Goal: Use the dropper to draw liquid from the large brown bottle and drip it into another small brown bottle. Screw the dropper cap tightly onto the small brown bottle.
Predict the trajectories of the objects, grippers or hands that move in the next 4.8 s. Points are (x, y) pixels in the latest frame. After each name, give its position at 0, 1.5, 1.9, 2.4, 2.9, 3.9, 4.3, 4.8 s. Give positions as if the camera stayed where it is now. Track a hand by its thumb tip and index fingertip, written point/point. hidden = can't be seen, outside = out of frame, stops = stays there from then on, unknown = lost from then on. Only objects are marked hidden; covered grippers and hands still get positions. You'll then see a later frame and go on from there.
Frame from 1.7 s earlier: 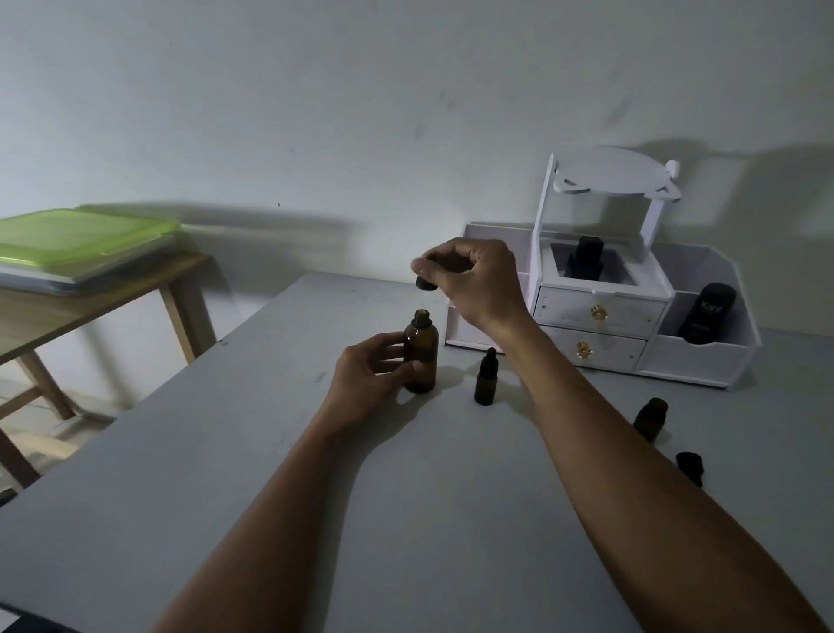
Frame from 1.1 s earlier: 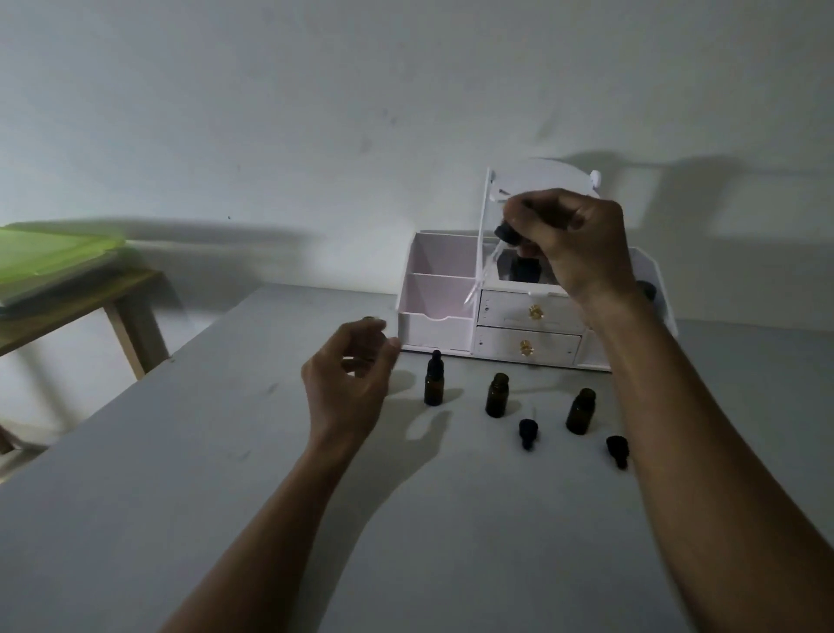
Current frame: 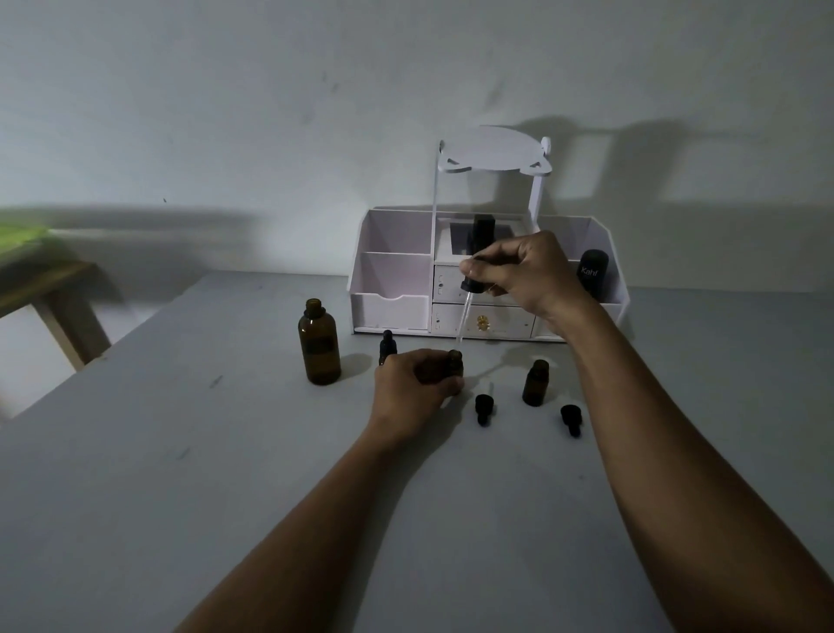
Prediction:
large black-capped glass dropper: (473, 286) (357, 238) (329, 246) (312, 301) stops
small black dropper cap: (483, 407) (483, 407) (483, 407) (483, 407) (483, 407) (461, 332) (452, 350) (453, 352)
left hand: (459, 381)/(448, 353) (330, 357)/(311, 317) (322, 356)/(312, 320) (322, 353)/(307, 318) (370, 345)/(366, 334) (459, 382)/(451, 353) (457, 385)/(453, 360) (458, 384)/(452, 360)
right hand: (465, 266)/(466, 263) (358, 215)/(359, 211) (327, 228)/(327, 225) (297, 293)/(305, 278) (477, 384)/(450, 369) (454, 332)/(457, 322) (448, 357)/(444, 323) (455, 357)/(443, 332)

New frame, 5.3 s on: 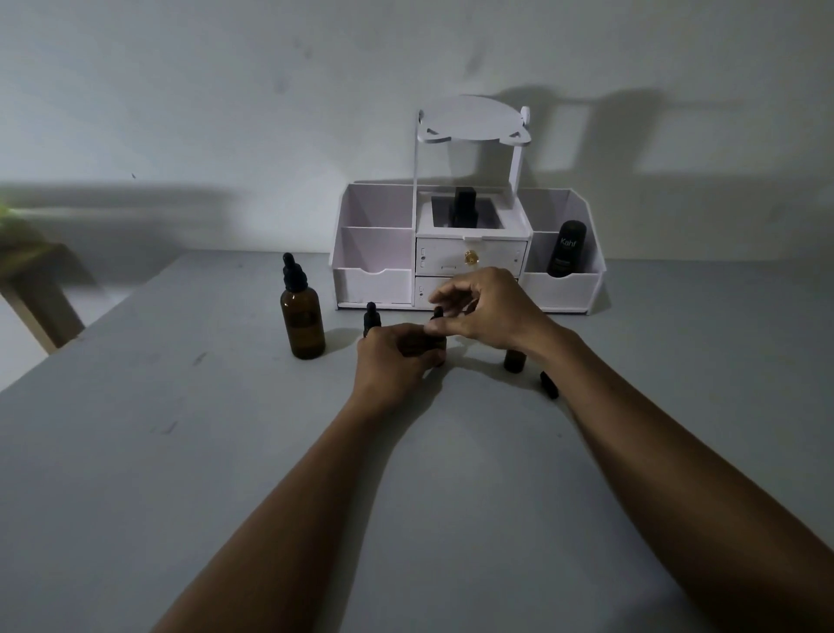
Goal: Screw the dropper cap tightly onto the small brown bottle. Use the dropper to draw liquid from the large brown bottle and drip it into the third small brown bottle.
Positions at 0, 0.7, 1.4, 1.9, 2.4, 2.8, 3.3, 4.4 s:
large black-capped glass dropper: (294, 277) (294, 277) (294, 277) (294, 277) (294, 274) (294, 278) (317, 146) (553, 240)
left hand: (440, 352)/(437, 330) (441, 352)/(437, 331) (441, 357)/(425, 327) (298, 312)/(267, 284) (315, 328)/(292, 293) (315, 328)/(288, 294) (302, 305)/(263, 273) (519, 356)/(508, 332)
right hand: (428, 326)/(430, 303) (434, 323)/(430, 300) (425, 297)/(432, 275) (301, 257)/(311, 234) (278, 262)/(291, 262) (286, 257)/(291, 263) (317, 117)/(325, 129) (547, 220)/(548, 217)

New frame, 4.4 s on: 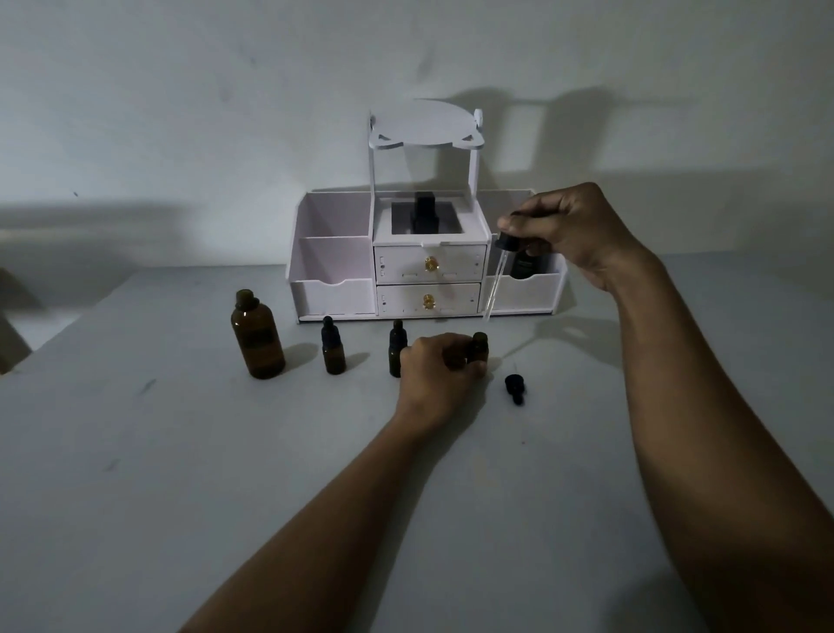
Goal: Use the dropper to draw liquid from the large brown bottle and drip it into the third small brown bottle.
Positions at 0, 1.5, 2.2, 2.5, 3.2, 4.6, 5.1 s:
large black-capped glass dropper: (507, 244) (489, 253) (309, 209) (273, 228) (238, 283) (325, 164) (493, 229)
left hand: (481, 363)/(470, 338) (473, 363)/(457, 333) (239, 323)/(211, 299) (257, 345)/(245, 317) (256, 342)/(245, 314) (246, 318)/(226, 299) (468, 368)/(444, 332)
right hand: (499, 225)/(500, 222) (482, 234)/(483, 230) (313, 186)/(317, 186) (275, 206)/(276, 199) (228, 270)/(233, 266) (324, 131)/(329, 134) (485, 208)/(487, 206)

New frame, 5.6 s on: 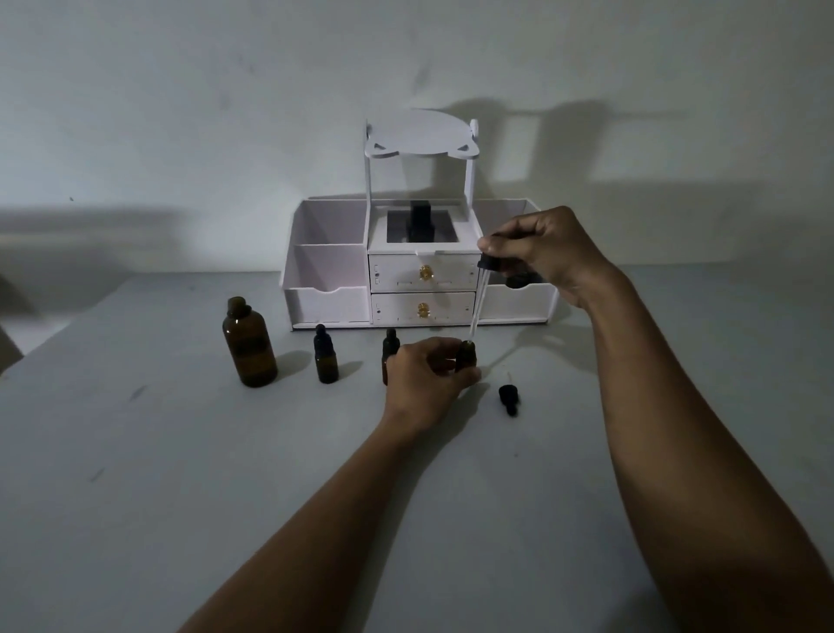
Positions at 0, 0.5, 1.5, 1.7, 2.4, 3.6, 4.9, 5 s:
large black-capped glass dropper: (489, 264) (487, 271) (323, 203) (279, 225) (234, 260) (234, 292) (497, 245) (493, 252)
left hand: (477, 371)/(460, 340) (467, 369)/(458, 342) (222, 322)/(197, 297) (237, 351)/(223, 314) (249, 352)/(239, 319) (247, 352)/(238, 319) (482, 367)/(449, 328) (477, 369)/(451, 335)
right hand: (479, 245)/(482, 246) (477, 253)/(482, 252) (323, 177)/(329, 176) (277, 202)/(280, 200) (223, 242)/(227, 241) (220, 275)/(228, 276) (488, 225)/(492, 221) (485, 234)/(489, 232)

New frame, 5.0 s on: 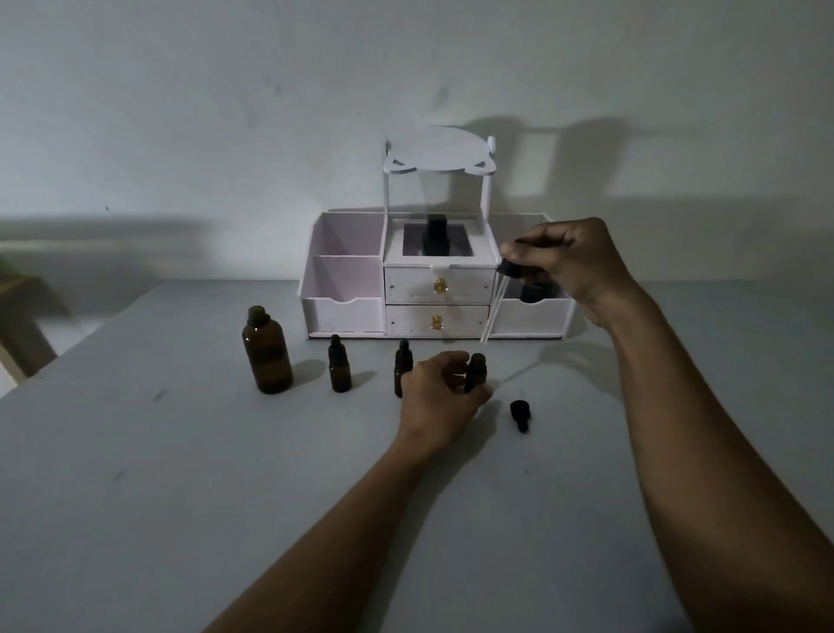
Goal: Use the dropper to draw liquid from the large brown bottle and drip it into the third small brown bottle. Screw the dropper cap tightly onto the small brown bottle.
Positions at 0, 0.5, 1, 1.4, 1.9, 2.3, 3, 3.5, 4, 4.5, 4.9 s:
large black-capped glass dropper: (508, 269) (499, 287) (496, 284) (493, 223) (324, 226) (282, 248) (256, 310) stops
small black dropper cap: (520, 414) (520, 414) (520, 414) (520, 414) (520, 414) (520, 414) (520, 414) (520, 414) (527, 314) (482, 350) (483, 351)
left hand: (490, 385)/(465, 350) (475, 383)/(468, 355) (477, 385)/(463, 348) (410, 382)/(404, 355) (257, 345)/(247, 319) (264, 359)/(259, 326) (262, 358)/(240, 320) (410, 384)/(406, 362) (495, 383)/(461, 340) (480, 390)/(481, 364) (484, 391)/(482, 365)
right hand: (501, 251)/(505, 250) (493, 269)/(497, 268) (489, 263)/(491, 260) (495, 194)/(498, 188) (327, 209)/(336, 195) (278, 230)/(283, 216) (254, 295)/(262, 261) (546, 392)/(506, 382) (520, 328)/(527, 302) (476, 358)/(480, 336) (476, 354)/(479, 328)

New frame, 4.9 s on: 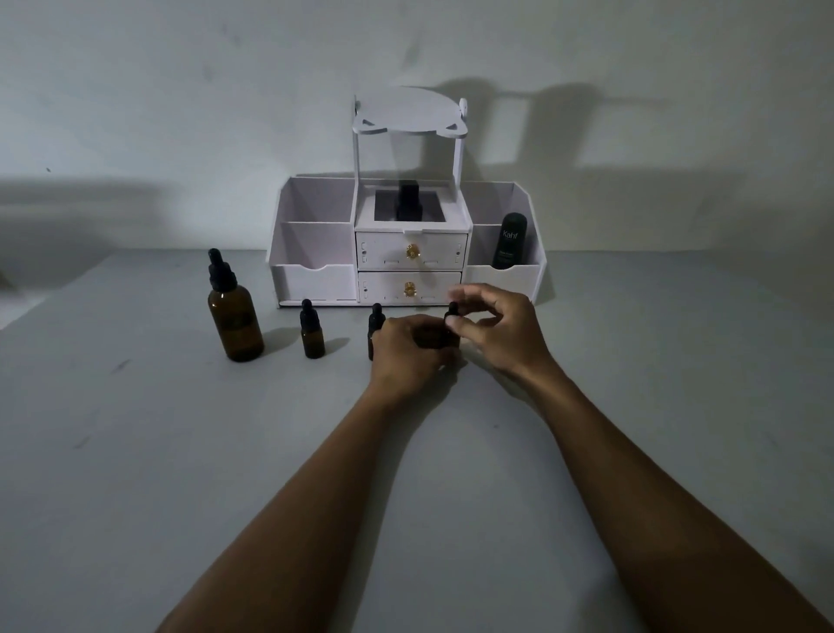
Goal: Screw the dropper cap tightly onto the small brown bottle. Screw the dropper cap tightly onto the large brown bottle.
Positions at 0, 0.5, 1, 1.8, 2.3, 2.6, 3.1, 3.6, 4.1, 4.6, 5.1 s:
left hand: (455, 352)/(453, 328) (457, 351)/(454, 329) (457, 350)/(454, 327) (457, 358)/(436, 318) (201, 295)/(191, 287) (227, 330)/(202, 288) (238, 332)/(224, 295) stops
right hand: (447, 316)/(450, 291) (445, 311)/(457, 301) (451, 317)/(452, 302) (448, 318)/(454, 297) (342, 239)/(339, 217) (213, 261)/(213, 222) (196, 273)/(210, 239) (217, 276)/(211, 251) (198, 281)/(216, 258) (201, 281)/(216, 253) (216, 275)/(213, 251)

